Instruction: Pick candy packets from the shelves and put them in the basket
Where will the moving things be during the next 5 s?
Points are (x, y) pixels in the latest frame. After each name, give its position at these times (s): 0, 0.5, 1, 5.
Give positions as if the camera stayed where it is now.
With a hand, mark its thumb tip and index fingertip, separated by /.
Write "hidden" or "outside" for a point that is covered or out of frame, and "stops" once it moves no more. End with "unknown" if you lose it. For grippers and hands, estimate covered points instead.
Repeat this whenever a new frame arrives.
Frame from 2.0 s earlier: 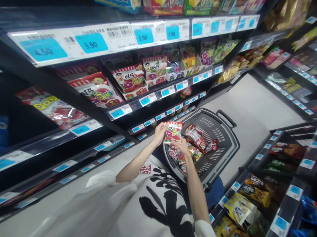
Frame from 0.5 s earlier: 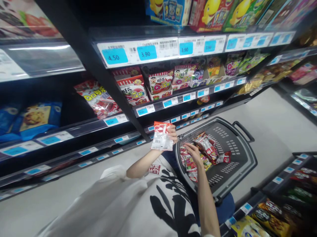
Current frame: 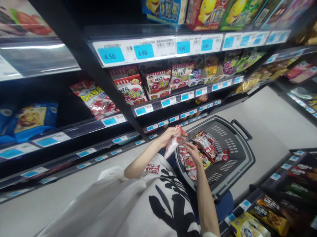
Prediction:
red and white QQ candy packet: (175, 141) (186, 142) (203, 216) outside
left hand: (180, 128)/(182, 132) (187, 135)/(187, 138) (189, 159)/(186, 156) (160, 166)/(157, 166)
right hand: (185, 146)/(183, 143) (192, 147)/(188, 142) (212, 211)/(203, 203) outside

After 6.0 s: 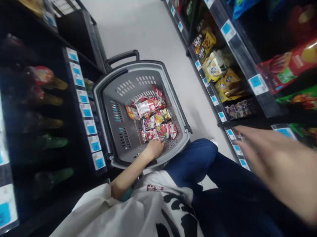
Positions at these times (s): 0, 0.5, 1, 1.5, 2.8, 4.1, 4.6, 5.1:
red strawberry QQ candy packet: (165, 131) (165, 131) (165, 131) (164, 133) (175, 109) (189, 124) (190, 122) (191, 122)
left hand: (165, 147)/(163, 144) (159, 144)/(157, 141) (164, 132)/(167, 124) (161, 137)/(165, 131) (164, 122)/(162, 115) (176, 141)/(175, 137) (168, 125)/(163, 127) (167, 126)/(162, 128)

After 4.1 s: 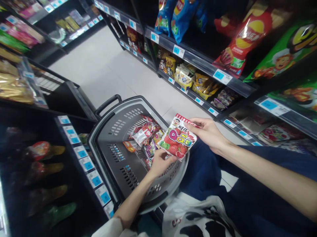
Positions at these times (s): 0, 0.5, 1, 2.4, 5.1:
red strawberry QQ candy packet: (177, 137) (177, 135) (177, 134) (177, 144) (258, 121)
left hand: (177, 156)/(175, 152) (163, 145)/(160, 148) (162, 145)/(159, 150) (160, 155)/(161, 158) (180, 174)/(189, 167)
right hand: (181, 124)/(182, 123) (182, 121)/(186, 122) (180, 121)/(184, 120) (188, 137)/(189, 141) (251, 127)/(258, 116)

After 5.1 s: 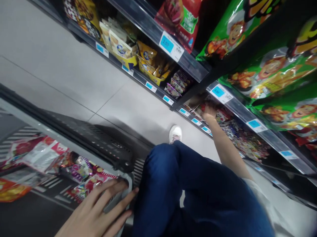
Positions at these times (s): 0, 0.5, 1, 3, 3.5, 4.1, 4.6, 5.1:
red strawberry QQ candy packet: (206, 108) (200, 117) (200, 117) hidden hidden hidden hidden hidden
yellow pineapple QQ candy packet: hidden (86, 152) (86, 152) outside outside outside outside outside
left hand: (121, 216)/(136, 195) (129, 213)/(140, 188) (96, 177)/(108, 165) outside unknown
right hand: (201, 113)/(205, 103) (194, 113)/(196, 112) (125, 223)/(106, 198) (124, 208)/(120, 207) outside/(69, 201) outside/(62, 188) outside/(60, 208) outside/(57, 202)

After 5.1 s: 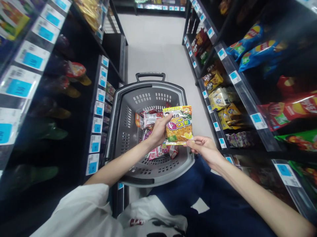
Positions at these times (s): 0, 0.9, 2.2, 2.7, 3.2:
yellow pineapple QQ candy packet: (178, 125) (182, 125) hidden (224, 136) (191, 148)
left hand: (175, 114)/(177, 117) (177, 119)/(178, 123) (190, 184)/(204, 164) (166, 180)/(186, 163) unknown
right hand: (184, 145)/(187, 144) (191, 142)/(193, 141) unknown

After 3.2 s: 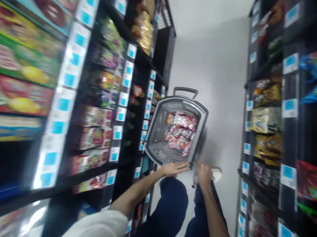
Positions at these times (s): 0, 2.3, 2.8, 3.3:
yellow pineapple QQ candy packet: (197, 163) outside outside (89, 8)
right hand: (201, 168)/(199, 167) outside outside outside/(85, 9)

